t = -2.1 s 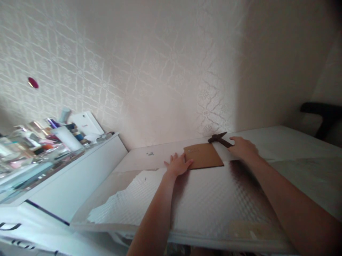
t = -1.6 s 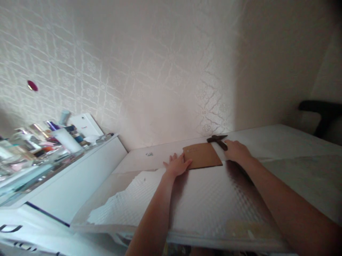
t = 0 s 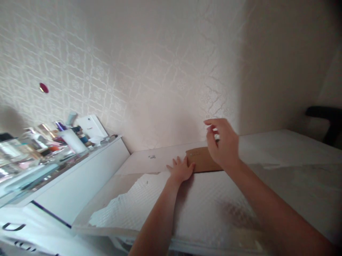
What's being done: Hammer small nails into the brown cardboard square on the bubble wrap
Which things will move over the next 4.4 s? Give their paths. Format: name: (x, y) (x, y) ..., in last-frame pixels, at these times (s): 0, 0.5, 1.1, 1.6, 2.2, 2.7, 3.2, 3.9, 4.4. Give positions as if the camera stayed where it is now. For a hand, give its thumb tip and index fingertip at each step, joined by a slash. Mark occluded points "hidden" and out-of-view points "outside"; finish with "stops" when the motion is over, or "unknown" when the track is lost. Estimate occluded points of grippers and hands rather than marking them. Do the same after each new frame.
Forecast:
small silver nail: hidden hidden hidden hidden hidden hidden (187, 148) (191, 153) (192, 154)
left hand: (195, 163)/(187, 157) (193, 162)/(187, 158) (148, 157)/(151, 152) (146, 161)/(149, 158) (146, 161)/(147, 163) (150, 162)/(149, 163) (187, 149)/(187, 149) (191, 154)/(192, 153) (191, 155)/(192, 155)
right hand: (214, 138)/(207, 131) (204, 159)/(203, 155) (204, 158)/(203, 156) (204, 158)/(202, 156) (203, 159)/(202, 157) (203, 162)/(201, 159) stops

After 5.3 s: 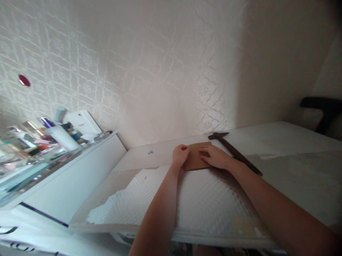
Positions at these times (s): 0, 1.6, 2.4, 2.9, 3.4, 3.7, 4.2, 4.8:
dark hammer with wooden handle: (232, 149) (226, 145) (220, 140) (221, 119) (202, 136) (201, 141) (199, 145) (199, 146)
brown cardboard square: (199, 156) (199, 156) (201, 155) (197, 148) (196, 147) stops
left hand: (189, 149)/(190, 149) (188, 148)/(189, 147) (216, 173)/(209, 162) (207, 159)/(200, 151) unknown
right hand: (202, 157)/(199, 152) (221, 149)/(229, 139) (216, 140)/(223, 139) (214, 133)/(221, 132) (203, 150)/(199, 145) (202, 153)/(197, 146) (199, 156)/(194, 149) (198, 156)/(195, 151)

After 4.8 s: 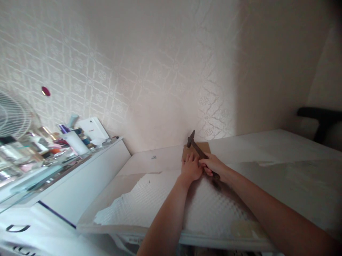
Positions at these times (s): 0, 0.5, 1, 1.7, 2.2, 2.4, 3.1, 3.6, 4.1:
dark hammer with wooden handle: (200, 152) (201, 152) (204, 148) (200, 150) (201, 150) (201, 150) (200, 150) (200, 150) (204, 145)
left hand: (202, 164)/(199, 155) (203, 164)/(199, 156) (204, 163)/(200, 155) (203, 164)/(199, 155) (203, 164)/(200, 155) (204, 163)/(200, 155) (204, 163)/(200, 156) (205, 163)/(200, 155) (198, 160)/(191, 161)
right hand: (200, 162)/(197, 157) (199, 161)/(196, 155) (202, 160)/(200, 156) (201, 162)/(196, 154) (202, 162)/(197, 154) (202, 162)/(197, 154) (202, 162)/(197, 154) (204, 163)/(199, 157) (204, 156)/(201, 150)

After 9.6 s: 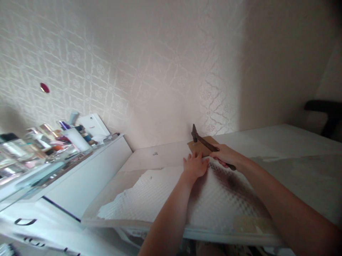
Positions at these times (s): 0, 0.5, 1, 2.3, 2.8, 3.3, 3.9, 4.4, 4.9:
dark hammer with wooden handle: (207, 144) (207, 144) (207, 145) (207, 145) (208, 142) (223, 142) (226, 144) (225, 146) (226, 148)
brown cardboard square: (204, 147) (204, 147) (203, 147) (203, 147) (204, 147) (204, 149) (204, 150) (206, 153) (207, 155)
left hand: (209, 159)/(202, 153) (209, 159)/(202, 153) (209, 159)/(202, 153) (209, 159)/(202, 153) (208, 159)/(203, 153) (200, 158)/(198, 160) (201, 159)/(202, 160) (199, 163)/(201, 163) (200, 166)/(201, 166)
right hand: (210, 156)/(205, 149) (210, 156)/(204, 149) (210, 156)/(205, 149) (210, 155)/(205, 151) (210, 153)/(205, 149) (222, 147)/(221, 146) (230, 151)/(230, 145) (229, 153)/(229, 150) (230, 155)/(228, 152)

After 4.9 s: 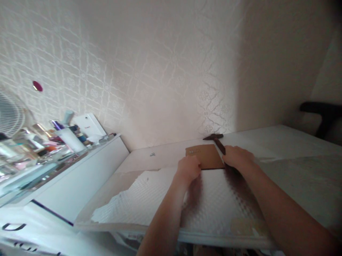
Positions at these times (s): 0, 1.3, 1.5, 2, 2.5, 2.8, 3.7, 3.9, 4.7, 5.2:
small silver nail: hidden hidden hidden (150, 155) (168, 145) (192, 144) (191, 148) (192, 149) stops
left hand: (198, 167)/(198, 167) (148, 157)/(149, 156) (149, 157)/(149, 157) (149, 157)/(150, 156) (168, 145)/(169, 145) (190, 144)/(192, 144) (190, 148)/(192, 148) (192, 149)/(194, 149) stops
right hand: (227, 156)/(225, 153) (202, 160)/(198, 154) (201, 160)/(198, 154) (201, 160)/(198, 156) (201, 160)/(197, 155) (201, 160)/(198, 156) (201, 161)/(199, 159) (201, 161)/(198, 158) (209, 154)/(207, 150) (224, 154)/(225, 150)

